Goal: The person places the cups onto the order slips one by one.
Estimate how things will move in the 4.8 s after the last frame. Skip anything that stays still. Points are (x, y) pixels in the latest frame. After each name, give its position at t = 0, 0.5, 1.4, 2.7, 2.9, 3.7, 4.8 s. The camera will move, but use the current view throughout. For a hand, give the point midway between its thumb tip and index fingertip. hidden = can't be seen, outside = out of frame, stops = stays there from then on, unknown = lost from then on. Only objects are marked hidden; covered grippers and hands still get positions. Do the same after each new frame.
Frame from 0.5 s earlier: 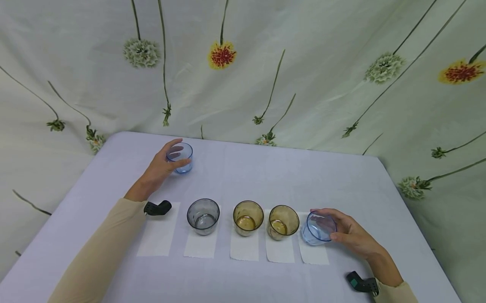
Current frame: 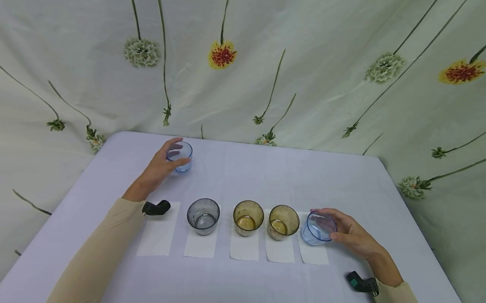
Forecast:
blue transparent cup: (181, 157) (178, 157) (170, 161) (162, 196) (161, 202) (156, 212) (156, 214)
left hand: (177, 148) (175, 148) (168, 154) (161, 193) (160, 200) (156, 210) (154, 211)

